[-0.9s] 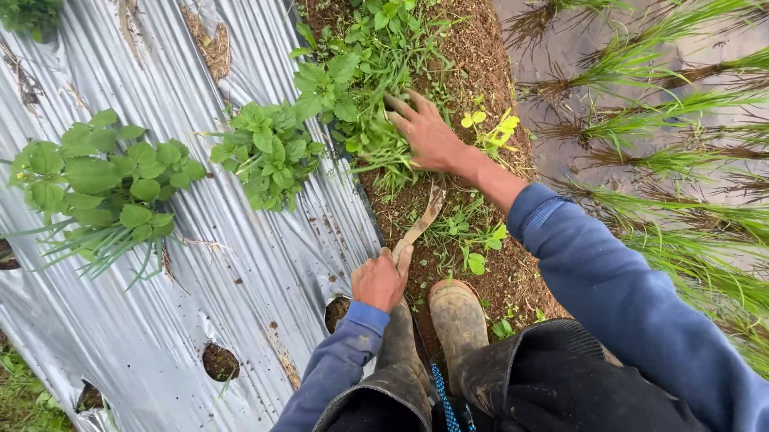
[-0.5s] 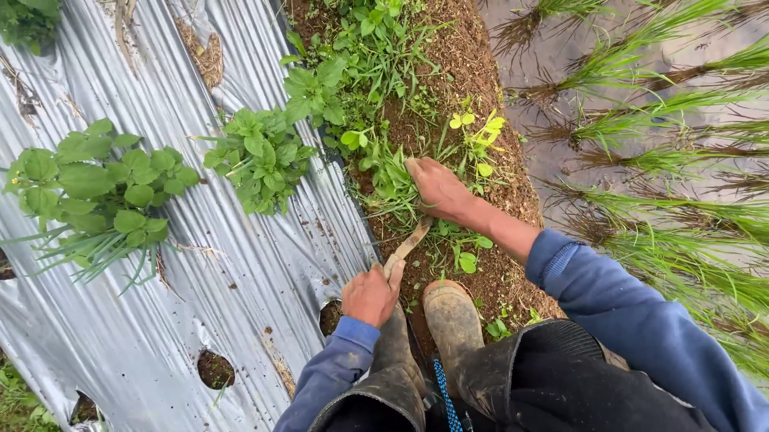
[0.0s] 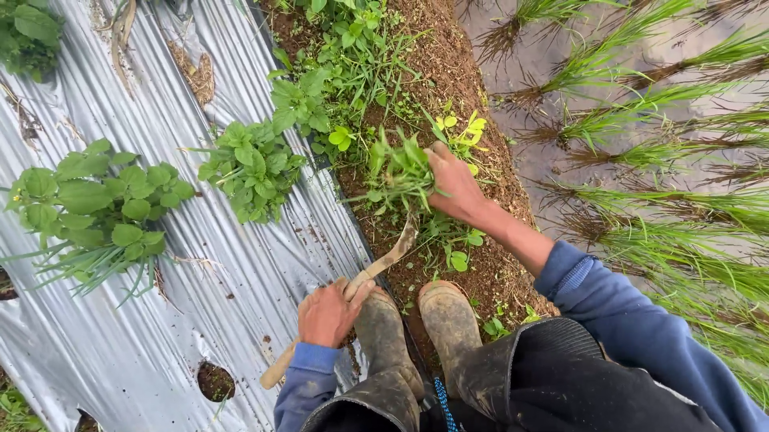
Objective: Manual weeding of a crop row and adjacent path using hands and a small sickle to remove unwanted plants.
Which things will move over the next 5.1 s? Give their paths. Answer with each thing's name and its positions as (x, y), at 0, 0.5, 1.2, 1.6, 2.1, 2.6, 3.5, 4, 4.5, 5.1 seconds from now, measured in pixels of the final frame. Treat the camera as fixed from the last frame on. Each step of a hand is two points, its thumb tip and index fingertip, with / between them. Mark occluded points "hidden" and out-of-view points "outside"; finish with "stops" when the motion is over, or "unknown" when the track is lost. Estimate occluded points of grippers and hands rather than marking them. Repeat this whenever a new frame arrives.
small sickle with wooden handle: (368, 275) (362, 262) (320, 238) (337, 244) (358, 243) (327, 240) (343, 235) (373, 232) (344, 239) (347, 236)
bunch of green weeds: (400, 172) (406, 203) (405, 132) (419, 203) (436, 228) (403, 190) (423, 220) (418, 215) (385, 207) (388, 199)
left hand: (367, 282)/(347, 285) (364, 275)/(347, 276) (331, 265)/(321, 274) (344, 269)/(331, 278) (367, 274)/(347, 269) (339, 269)/(326, 270) (351, 255)/(330, 248) (374, 253)/(359, 246) (350, 266)/(334, 257) (352, 269)/(338, 260)
right hand: (441, 185)/(422, 160) (421, 230)/(404, 183) (424, 167)/(414, 143) (452, 194)/(419, 182) (445, 206)/(435, 204) (433, 163)/(408, 171) (454, 193)/(424, 190) (452, 197)/(408, 184) (413, 202)/(386, 182) (419, 203)/(384, 162)

